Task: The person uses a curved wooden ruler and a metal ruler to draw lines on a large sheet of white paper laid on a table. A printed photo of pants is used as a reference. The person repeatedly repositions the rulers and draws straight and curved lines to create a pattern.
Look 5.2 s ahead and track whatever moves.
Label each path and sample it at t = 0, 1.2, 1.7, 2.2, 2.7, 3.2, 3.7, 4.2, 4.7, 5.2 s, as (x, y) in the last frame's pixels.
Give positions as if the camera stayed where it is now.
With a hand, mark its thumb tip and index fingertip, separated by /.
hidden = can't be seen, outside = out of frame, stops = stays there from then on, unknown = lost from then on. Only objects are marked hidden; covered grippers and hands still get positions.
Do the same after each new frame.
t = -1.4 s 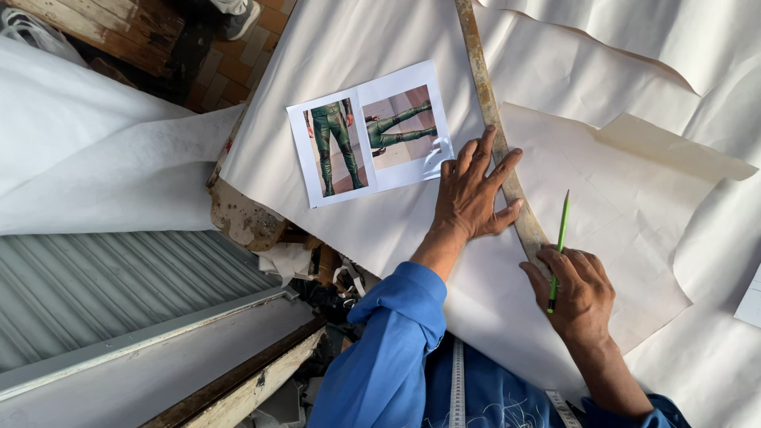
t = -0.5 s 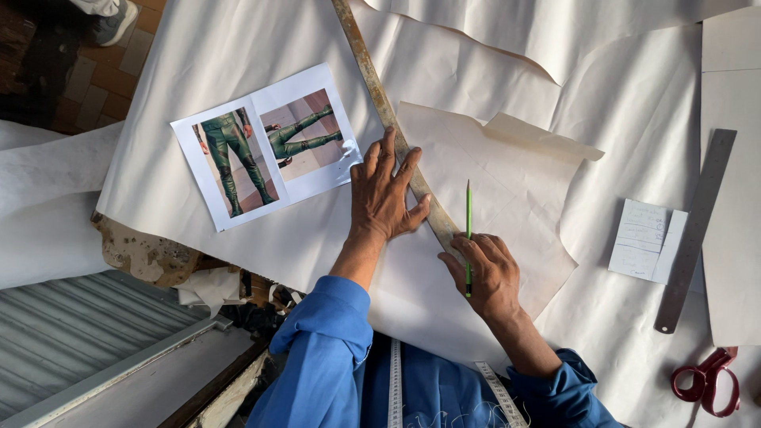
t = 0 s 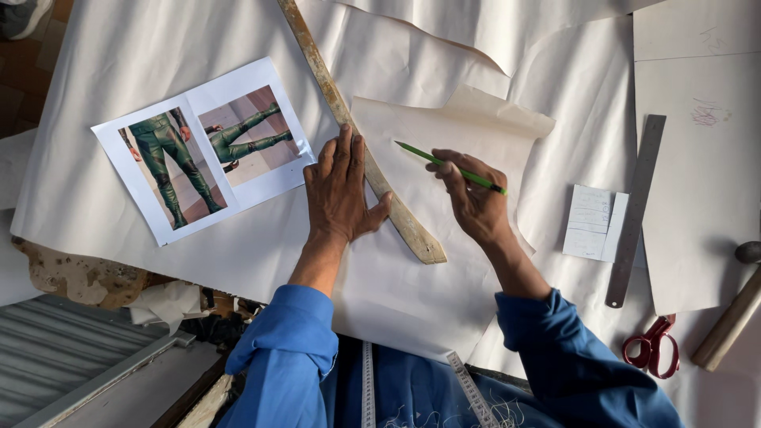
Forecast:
curved wooden ruler: (333, 97) (337, 114) (331, 104) (332, 122) (350, 109) (362, 79) (363, 79) (365, 81) (407, 87) (450, 86)
green pencil: (452, 168) (481, 243) (439, 243) (510, 281) (528, 278) (536, 274) (547, 276) (549, 275) (572, 282) (581, 297)
left hand: (386, 196)/(354, 138) (389, 192)/(357, 142) (378, 184)/(354, 136) (383, 177)/(355, 136) (404, 168)/(380, 135) (444, 197)/(403, 141) (449, 210)/(401, 142) (451, 208)/(401, 141) (467, 221)/(427, 158) (472, 247)/(466, 194)
right hand: (443, 162)/(437, 150) (466, 244)/(464, 237) (434, 249)/(444, 225) (487, 286)/(500, 259) (493, 287)/(518, 264) (507, 282)/(530, 260) (514, 283)/(540, 264) (513, 283)/(540, 263) (544, 293)/(568, 272) (532, 295)/(553, 283)

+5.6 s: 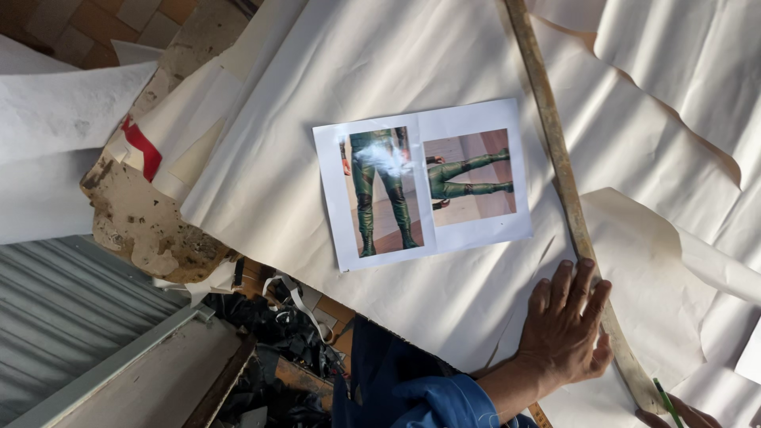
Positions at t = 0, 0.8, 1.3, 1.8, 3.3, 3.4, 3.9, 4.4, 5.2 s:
curved wooden ruler: (561, 163) (502, 179) (541, 197) (506, 153) (621, 186) (620, 186) (614, 182) (605, 173) (611, 170)
green pencil: (668, 404) (652, 378) (682, 394) (705, 361) (716, 362) (717, 362) (709, 361) outside outside
left hand: (597, 337)/(598, 278) (516, 270)/(509, 238) (386, 240)/(374, 209) (619, 309)/(610, 263) (632, 299)/(606, 244) (629, 298)/(604, 244) (622, 296)/(595, 242) (645, 294)/(612, 234) (677, 293)/(640, 232)
right hand: (616, 384)/(637, 374) (620, 385)/(638, 369) (655, 394)/(669, 382) (678, 364)/(694, 342) (701, 363)/(712, 337) (700, 363)/(712, 336) (693, 362)/(702, 336) outside (754, 299)/(739, 291)

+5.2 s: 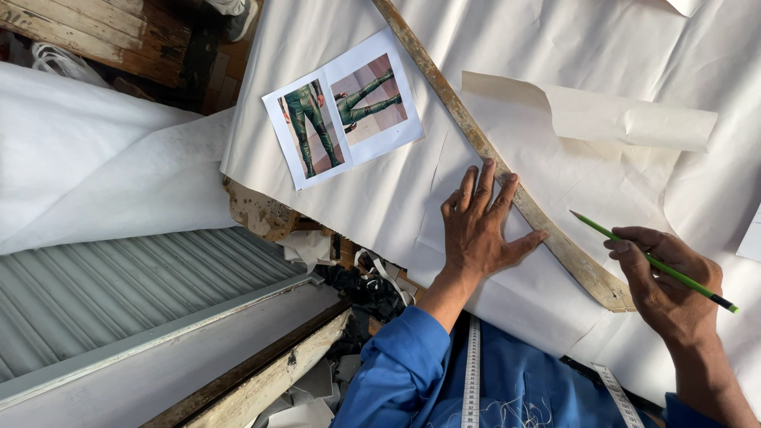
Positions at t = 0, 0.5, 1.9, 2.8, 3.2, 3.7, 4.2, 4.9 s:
curved wooden ruler: (466, 122) (504, 113) (547, 117) (549, 123) (552, 126) (530, 135) (534, 149) (521, 142)
green pencil: (654, 262) (656, 258) (618, 312) (622, 314) (622, 311) (664, 277) (553, 196) (627, 261)
left hand: (545, 237)/(512, 179) (542, 234)/(510, 179) (524, 238)/(493, 188) (523, 241)/(492, 192) (530, 246)/(493, 191) (544, 259)/(497, 193) (547, 259)/(500, 192) (548, 249)/(501, 180)
right hand: (622, 242)/(623, 235) (632, 253)/(628, 237) (576, 318)/(597, 295) (581, 319)/(601, 296) (581, 319)/(601, 291) (663, 257)/(624, 243) (539, 194)/(533, 188) (614, 267)/(603, 247)

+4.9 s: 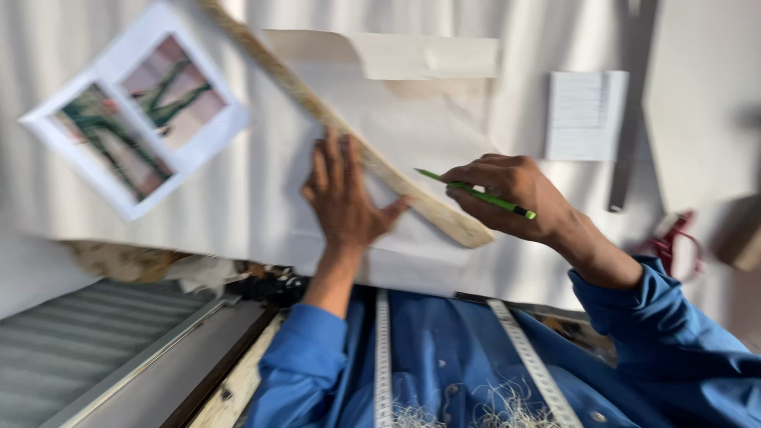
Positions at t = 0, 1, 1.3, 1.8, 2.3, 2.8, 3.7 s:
curved wooden ruler: (309, 101) (285, 100) (334, 112) (384, 101) stops
straight metal ruler: (633, 101) (633, 101) (633, 101) (633, 101) (593, 223) (574, 274) (574, 256)
green pencil: (476, 194) (539, 242) (529, 233) outside (688, 309) (680, 322) (671, 308)
left hand: (416, 193)/(351, 132) (455, 197)/(394, 122) (465, 189)/(413, 126) (445, 212)/(434, 160) (444, 205)/(442, 177) (489, 231)/(495, 200) (493, 225)/(503, 203)
right hand: (465, 203)/(454, 185) (533, 251)/(542, 226) (508, 244)/(528, 220) (743, 211)/outside (650, 308)/(638, 308) (630, 329)/(657, 309) (645, 310)/(664, 295)

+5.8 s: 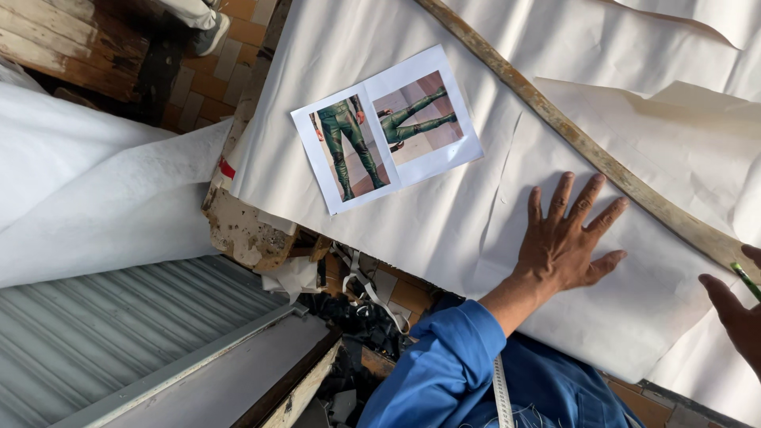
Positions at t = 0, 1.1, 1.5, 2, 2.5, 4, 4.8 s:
straight metal ruler: hidden outside outside (673, 368) (680, 342) (690, 346) (676, 339)
green pencil: (748, 282) outside outside outside outside outside (725, 424)
cut paper pattern piece: (618, 226) (640, 228) (673, 235) (669, 230) stops
left hand: (620, 257)/(623, 202) (597, 252)/(612, 227) (579, 291)/(590, 261) (578, 305)/(581, 257) (587, 310)/(586, 287) (611, 286)/(611, 277) (621, 326)/(650, 287)
right hand: (709, 279)/(745, 265) outside outside outside/(752, 425) (752, 409)/(760, 388) outside/(745, 410) outside/(728, 411)

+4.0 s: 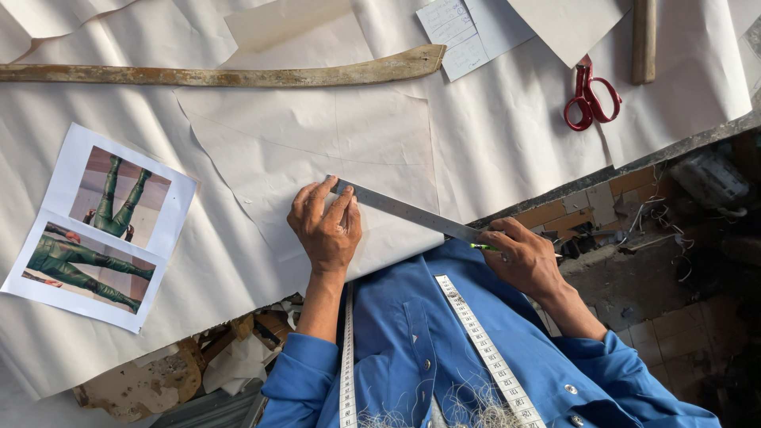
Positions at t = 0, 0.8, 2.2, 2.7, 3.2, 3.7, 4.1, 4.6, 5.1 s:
straight metal ruler: (416, 215) (411, 214) (396, 230) (398, 226) (423, 214) (431, 211) (428, 205) (422, 205) (431, 199)
green pencil: (491, 248) (481, 253) outside outside (506, 235) (499, 251) (492, 251) (487, 260) (510, 267)
cut paper pattern piece: (321, 137) (321, 137) (323, 128) (318, 124) (345, 112) stops
left hand: (353, 198)/(350, 191) (375, 225)/(365, 187) (354, 236)/(354, 196) (355, 229)/(357, 191) (369, 225)/(370, 187) (377, 222)/(379, 186) (384, 220)/(389, 185) (385, 219)/(393, 185) (390, 212)/(398, 181)
right hand: (485, 251)/(480, 238) (480, 265)/(480, 242) outside outside (479, 239)/(486, 227) (478, 258)/(490, 239) (479, 253)/(486, 242) (475, 254)/(478, 236) (491, 250)/(490, 229)

